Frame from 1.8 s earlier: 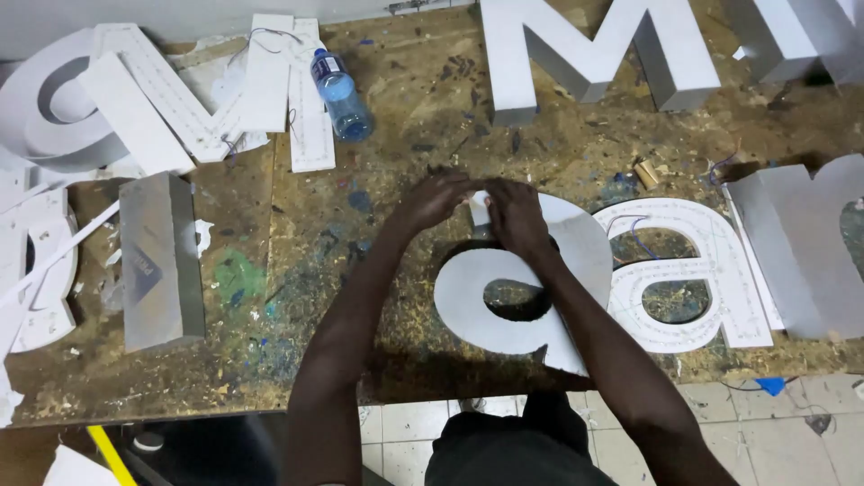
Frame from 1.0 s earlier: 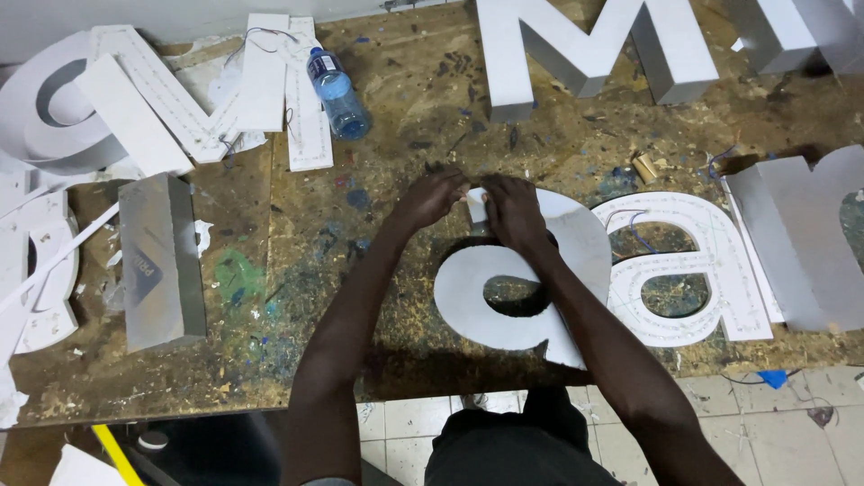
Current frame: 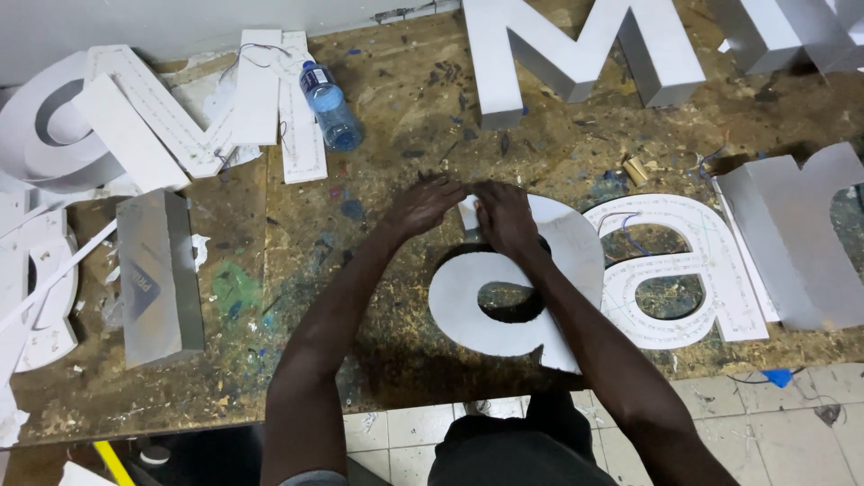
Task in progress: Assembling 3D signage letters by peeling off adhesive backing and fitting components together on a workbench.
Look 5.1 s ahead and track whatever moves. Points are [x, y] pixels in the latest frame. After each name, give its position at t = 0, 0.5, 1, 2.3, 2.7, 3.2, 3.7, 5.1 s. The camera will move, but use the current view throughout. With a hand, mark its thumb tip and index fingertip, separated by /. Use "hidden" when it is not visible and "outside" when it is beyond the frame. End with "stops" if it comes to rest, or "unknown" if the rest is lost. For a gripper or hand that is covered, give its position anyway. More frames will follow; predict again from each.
left hand: [436, 209]/[470, 192] [446, 204]/[453, 185] [469, 219]/[462, 203] [456, 200]/[462, 195] [457, 198]/[462, 199] [462, 199]/[463, 201] [460, 195]/[465, 191] [491, 232]/[469, 186]
right hand: [474, 203]/[471, 190] [475, 201]/[472, 189] [471, 223]/[466, 198] [471, 198]/[470, 191] [473, 198]/[469, 193] [468, 200]/[465, 198] [462, 203]/[459, 200] [472, 218]/[469, 199]

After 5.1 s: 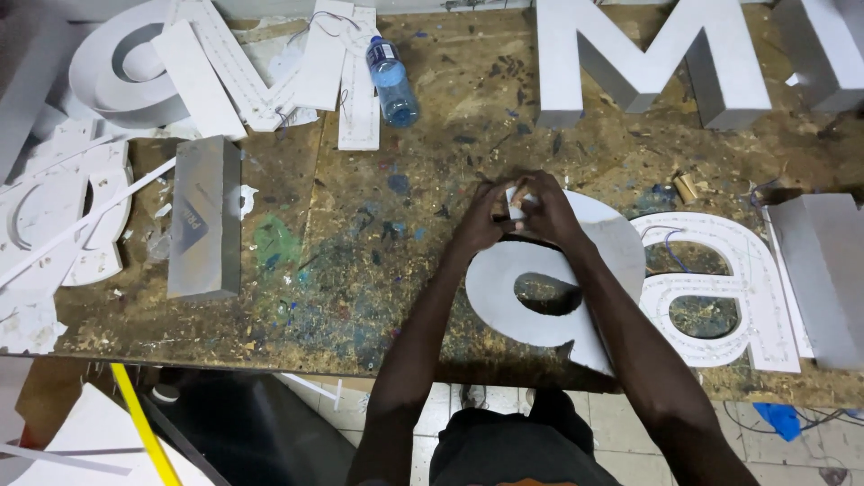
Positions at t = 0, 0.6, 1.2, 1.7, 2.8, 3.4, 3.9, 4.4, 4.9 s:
hollow 3D letter a shell: [559, 270] [557, 271] [563, 269] [566, 268] [561, 269] [565, 269] [565, 268] [573, 270] [594, 266]
brown adhesive backing paper: hidden [587, 209] [619, 230] [606, 233] [621, 271] [621, 269] [625, 264] [607, 241] [596, 240]
left hand: [527, 225]/[513, 177] [518, 227]/[510, 183] [519, 199]/[510, 178] [613, 277]/[606, 198] [602, 274]/[607, 239] [612, 278]/[599, 240] [610, 273]/[601, 240] [611, 249]/[598, 246] [622, 205]/[620, 211]
right hand: [514, 207]/[514, 188] [599, 173]/[600, 173] [675, 220]/[675, 203] [604, 227]/[595, 221] [633, 275]/[626, 267] [628, 232]/[611, 213] [643, 238]/[621, 222] [623, 216]/[600, 209] [626, 211]/[602, 206]

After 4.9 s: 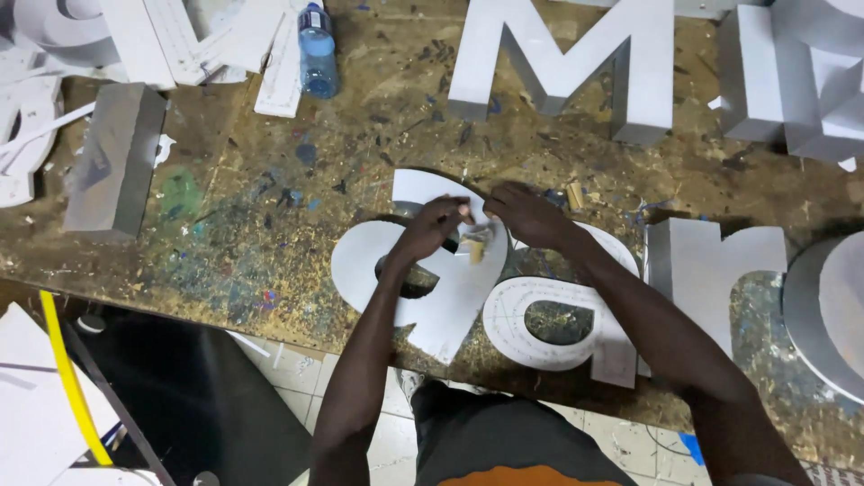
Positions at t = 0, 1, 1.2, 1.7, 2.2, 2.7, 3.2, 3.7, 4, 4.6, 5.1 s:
brown adhesive backing paper: [475, 240] [482, 274] [484, 275] [478, 273] [461, 274] [458, 276] [441, 275] [458, 272] [452, 269] [395, 269] [387, 268]
left hand: [474, 208]/[479, 214] [491, 261]/[481, 226] [492, 261]/[488, 239] [478, 262]/[474, 268] [476, 254]/[476, 258] [442, 277]/[448, 244] [433, 292]/[437, 250] [430, 277]/[435, 245] [430, 279]/[434, 245] [407, 233]/[428, 230] [302, 233]/[310, 216]
right hand: [508, 216]/[485, 208] [501, 231]/[498, 228] [497, 230]/[488, 231] [502, 213]/[494, 207] [486, 266]/[485, 264] [479, 268]/[471, 244] [453, 275]/[448, 249] [464, 261]/[462, 245] [457, 251]/[458, 239] [389, 240]/[411, 198] [450, 366]/[429, 355]

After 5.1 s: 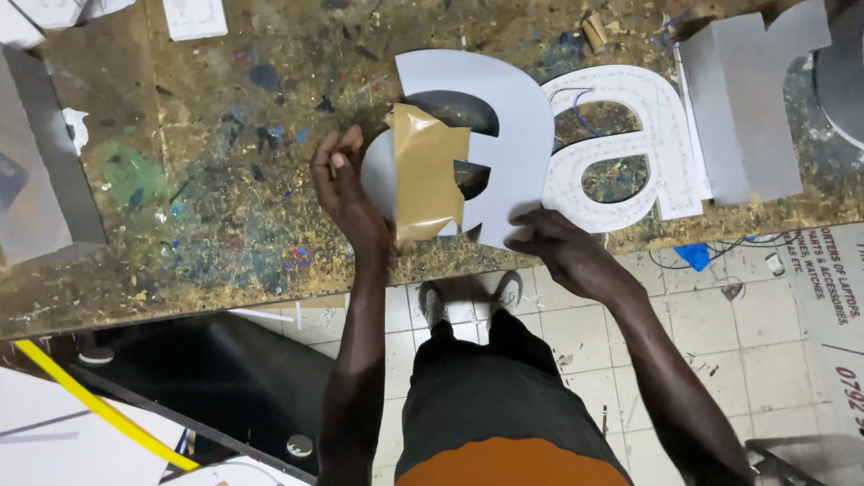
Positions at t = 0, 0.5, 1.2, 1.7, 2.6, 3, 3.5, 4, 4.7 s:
hollow 3D letter a shell: [466, 146] [472, 154] [487, 167] [486, 167] [484, 162] [486, 166] [482, 162] [469, 158] [468, 155]
brown adhesive backing paper: [428, 173] [428, 173] [428, 173] [428, 173] [428, 173] [428, 173] [428, 168] [429, 185] [415, 189]
left hand: [335, 159]/[332, 136] [501, 249]/[514, 228] [502, 243]/[520, 232] [505, 243]/[526, 233] [501, 245]/[521, 232] [500, 246]/[522, 234] [498, 185]/[486, 171] [457, 150]/[448, 161] [387, 132]/[390, 135]
right hand: [538, 251]/[512, 249] [548, 251]/[518, 251] [548, 246]/[526, 252] [553, 249]/[538, 246] [550, 252]/[534, 246] [560, 225]/[550, 214] [582, 184]/[569, 182] [480, 144]/[476, 143] [441, 170]/[448, 140]

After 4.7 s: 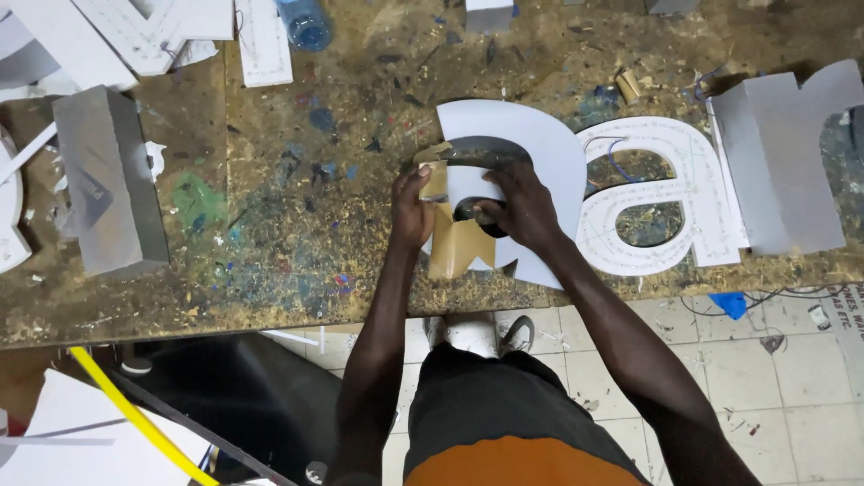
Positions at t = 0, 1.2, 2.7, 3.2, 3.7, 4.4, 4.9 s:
brown adhesive backing paper: [451, 219] [450, 208] [446, 212] [404, 211] [443, 211] [349, 245] [329, 216]
left hand: [430, 166]/[432, 168] [418, 182]/[428, 168] [431, 215]/[427, 204] [343, 198]/[349, 192] [439, 215]/[448, 201] [339, 216]/[339, 194] [291, 202]/[334, 167]
right hand: [478, 202]/[486, 174] [513, 178]/[473, 182] [475, 190]/[483, 189] [475, 192]/[482, 197] [424, 220]/[444, 203] [346, 264]/[335, 219] [316, 217]/[324, 185]

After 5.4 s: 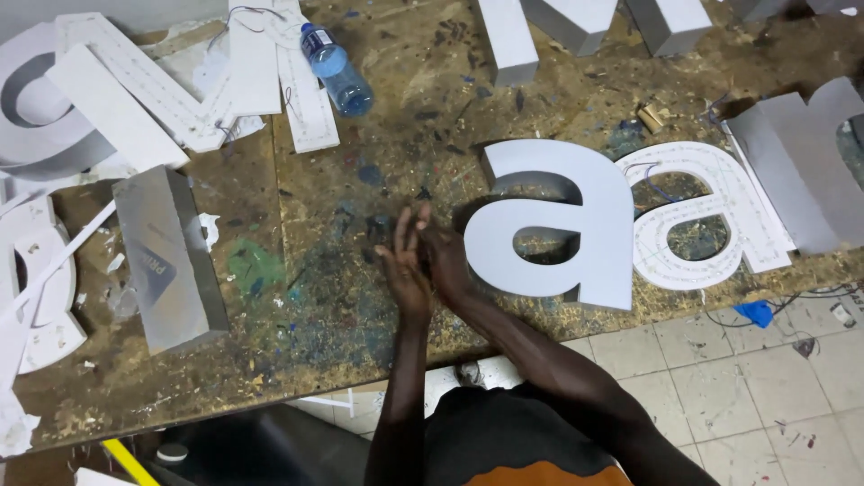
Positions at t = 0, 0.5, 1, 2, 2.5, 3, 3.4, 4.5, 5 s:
hollow 3D letter a shell: [556, 219] [556, 219] [556, 219] [556, 219] [556, 219] [561, 219] [566, 216] [550, 215] [579, 223]
flat white letter a backplate with LEDs: [702, 211] [702, 211] [702, 211] [702, 211] [702, 211] [702, 211] [702, 211] [780, 141] [771, 124]
brown adhesive backing paper: [425, 254] [386, 230] [405, 228] [517, 163] [403, 229] [415, 213] [408, 226] stops
small curled brown paper scrap: [651, 117] [651, 117] [651, 117] [559, 122] [415, 226] hidden hidden hidden hidden
left hand: [371, 248]/[403, 207] [373, 228]/[363, 216] [413, 234]/[396, 214] [529, 137]/[505, 129] [362, 198]/[402, 214] [465, 206]/[410, 187] [563, 262]/[542, 221] [535, 280]/[535, 246] [611, 325]/[617, 327]
right hand: [419, 224]/[420, 251] [392, 241]/[397, 199] [425, 248]/[416, 223] [569, 123]/[578, 120] [454, 252]/[434, 241] [530, 273]/[533, 247] [578, 302]/[587, 256] [817, 245]/[833, 215] [861, 241]/[847, 197]

